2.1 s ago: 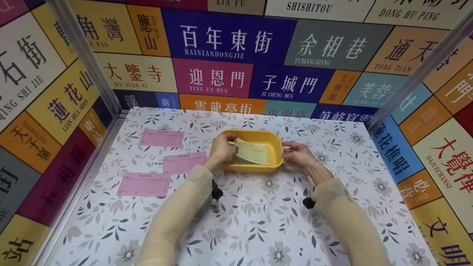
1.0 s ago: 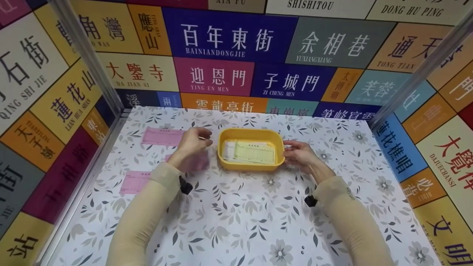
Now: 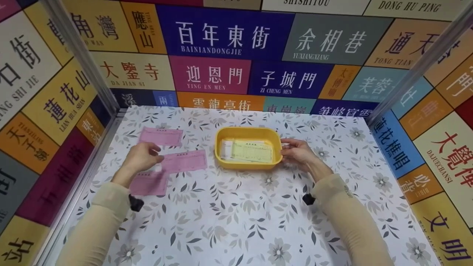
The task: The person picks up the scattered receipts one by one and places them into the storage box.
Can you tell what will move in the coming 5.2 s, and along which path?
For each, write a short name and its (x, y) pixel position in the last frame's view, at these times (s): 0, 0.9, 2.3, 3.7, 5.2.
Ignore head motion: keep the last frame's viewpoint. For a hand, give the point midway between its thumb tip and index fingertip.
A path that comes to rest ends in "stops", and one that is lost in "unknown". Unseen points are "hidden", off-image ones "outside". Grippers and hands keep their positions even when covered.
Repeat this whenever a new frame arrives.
pink receipt: (148, 183) (148, 183) (142, 184) (144, 182) (169, 146)
left hand: (167, 150) (133, 173) (131, 177) (131, 168) (154, 140)

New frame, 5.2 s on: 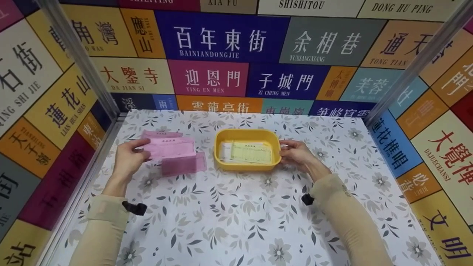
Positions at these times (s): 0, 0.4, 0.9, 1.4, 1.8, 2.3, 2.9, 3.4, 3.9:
pink receipt: (169, 148) (188, 143) (217, 143) (239, 144) (247, 149) (252, 152) stops
left hand: (154, 143) (175, 139) (204, 136) (226, 135) (236, 139) (240, 139) (237, 136) (215, 136) (193, 141)

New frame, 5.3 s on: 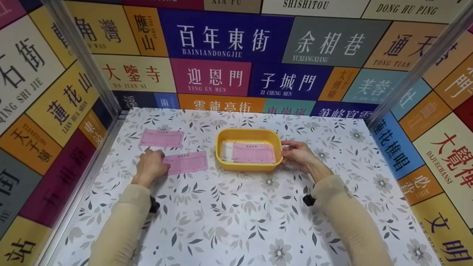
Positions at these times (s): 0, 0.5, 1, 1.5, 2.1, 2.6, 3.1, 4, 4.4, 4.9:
pink receipt: (186, 163) (186, 162) (186, 163) (186, 146) (214, 136) (244, 146) (253, 152) stops
left hand: (171, 159) (172, 157) (172, 152) (171, 140) (199, 131) (233, 136) (241, 143) (220, 132) (197, 132) (177, 133)

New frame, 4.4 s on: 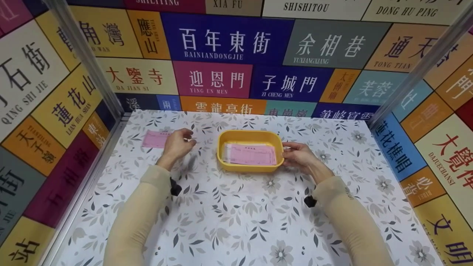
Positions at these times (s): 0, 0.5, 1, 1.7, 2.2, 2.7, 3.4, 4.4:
pink receipt: (157, 139) (157, 139) (157, 139) (157, 139) (167, 135) (168, 135) (169, 129) (211, 125)
left hand: (199, 134) (179, 135) (165, 132) (160, 133) (161, 136) (155, 134) (154, 128) (194, 124)

